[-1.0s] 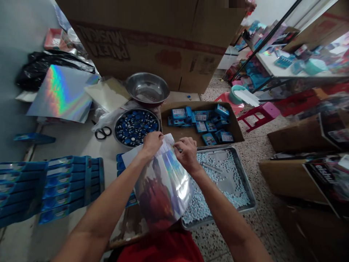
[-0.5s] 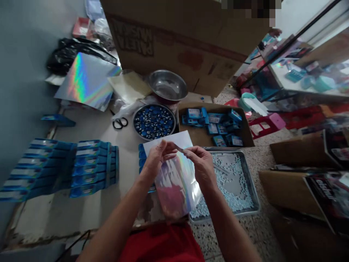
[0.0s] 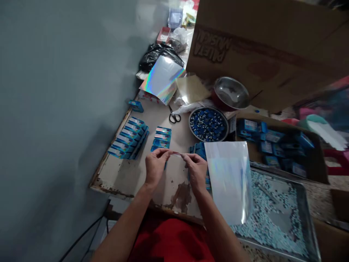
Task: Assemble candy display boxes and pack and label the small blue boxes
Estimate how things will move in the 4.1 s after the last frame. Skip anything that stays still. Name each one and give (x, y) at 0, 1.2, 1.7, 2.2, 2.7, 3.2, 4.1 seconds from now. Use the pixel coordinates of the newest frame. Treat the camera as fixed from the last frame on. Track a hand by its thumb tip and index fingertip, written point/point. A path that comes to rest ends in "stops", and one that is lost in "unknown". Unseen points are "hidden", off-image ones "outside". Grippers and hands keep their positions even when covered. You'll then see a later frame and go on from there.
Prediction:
holographic sticker sheet: (229, 181) (229, 181) (229, 181) (220, 175) (228, 174) (230, 176) (223, 189)
holographic sticker strip: (176, 154) (158, 142) (160, 142) stops
left hand: (173, 151)/(171, 151) (152, 140)/(152, 140) (152, 142)/(149, 140) (210, 169)/(206, 162) (224, 167)/(211, 154) (235, 168)/(225, 156) (247, 165)/(241, 164)
right hand: (185, 154)/(183, 156) (161, 141)/(165, 142) (168, 151)/(172, 144) (253, 157)/(253, 157) (272, 173)/(269, 164) (272, 184)/(268, 172) (256, 162)/(254, 163)

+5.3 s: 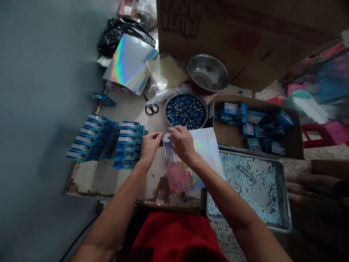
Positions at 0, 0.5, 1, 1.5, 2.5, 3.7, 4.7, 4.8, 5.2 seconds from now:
holographic sticker strip: hidden hidden hidden (167, 142) (133, 164) (125, 147) stops
holographic sticker strip: hidden hidden hidden hidden hidden (129, 157) (113, 158) (115, 157) (119, 157)
left hand: (167, 132)/(166, 135) (166, 133)/(164, 137) (163, 133)/(165, 135) (165, 139)/(167, 141) (124, 163)/(129, 165) (117, 145)/(118, 146) (102, 157)/(105, 161) (106, 156)/(108, 160) (111, 156)/(113, 159)
right hand: (170, 135)/(168, 128) (166, 146)/(163, 139) (168, 139)/(168, 141) (167, 142)/(169, 142) (135, 164)/(142, 167) (127, 145)/(137, 144) (119, 156)/(129, 150) (123, 155)/(130, 149) (126, 154)/(131, 147)

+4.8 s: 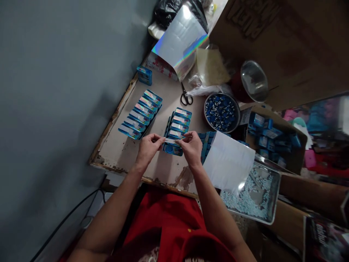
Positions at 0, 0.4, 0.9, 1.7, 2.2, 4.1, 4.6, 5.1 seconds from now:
holographic sticker sheet: (229, 163) (229, 163) (229, 163) (230, 162) (230, 160) (229, 156) stops
row of six blue boxes: (178, 132) (178, 132) (178, 132) (178, 132) (178, 132) (177, 132) (163, 151) (146, 169)
holographic sticker strip: hidden hidden hidden hidden (237, 150) hidden hidden (171, 177)
left hand: (168, 138)/(163, 142) (169, 139)/(164, 142) (172, 137)/(168, 133) (233, 131)/(226, 132) (226, 126)/(220, 125) (169, 133)/(164, 128) (163, 152)/(159, 144) (146, 169)/(140, 160)
right hand: (178, 140)/(184, 136) (179, 140)/(184, 135) (188, 144)/(191, 139) (232, 139)/(231, 130) (239, 155)/(237, 154) unknown

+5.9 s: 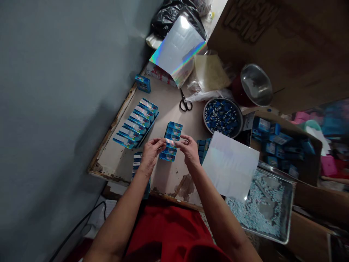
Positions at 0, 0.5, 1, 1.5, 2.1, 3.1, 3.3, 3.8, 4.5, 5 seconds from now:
holographic sticker strip: (170, 142) (171, 124) (173, 124) stops
holographic sticker strip: hidden hidden hidden hidden hidden hidden (232, 149) (240, 158) (174, 133) (170, 130)
left hand: (165, 139)/(162, 140) (167, 121)/(164, 124) (167, 123)/(165, 124) (165, 129)/(162, 124) (231, 138)/(228, 136) (232, 136)/(230, 136) (230, 136)/(228, 136) (222, 134)/(221, 139) (170, 131)/(168, 131) (166, 128)/(164, 128)
right hand: (176, 141)/(181, 136) (177, 125)/(182, 122) (176, 124)/(183, 122) (180, 129)/(186, 122) (240, 142)/(238, 136) (238, 144)/(237, 138) (238, 149)/(237, 149) (254, 161)/(250, 163) (179, 133)/(178, 135) (176, 130)/(175, 132)

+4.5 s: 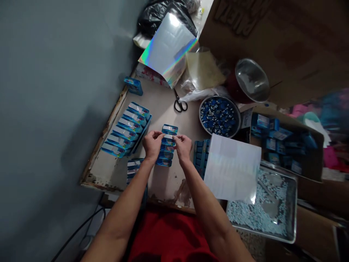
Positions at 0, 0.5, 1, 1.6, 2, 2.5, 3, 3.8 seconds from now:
right hand: (174, 136)/(174, 139) (171, 133)/(170, 136) (172, 133)/(179, 133) (168, 135)/(175, 135) (169, 139)/(174, 136) (169, 139)/(175, 136) (181, 159)/(179, 148) (242, 157)/(239, 148)

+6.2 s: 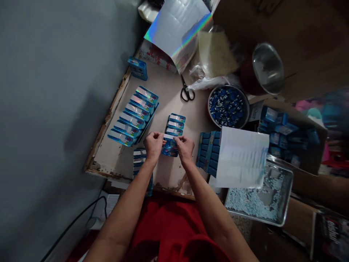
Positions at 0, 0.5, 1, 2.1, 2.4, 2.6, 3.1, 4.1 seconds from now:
holographic sticker sheet: (242, 158) (242, 158) (242, 158) (242, 158) (242, 158) (242, 158) (239, 162) (282, 168)
holographic sticker strip: hidden hidden (173, 152) (168, 144) (172, 144) stops
left hand: (163, 134)/(162, 136) (164, 135)/(163, 135) (162, 148)/(168, 147) (161, 142)/(159, 144) unknown

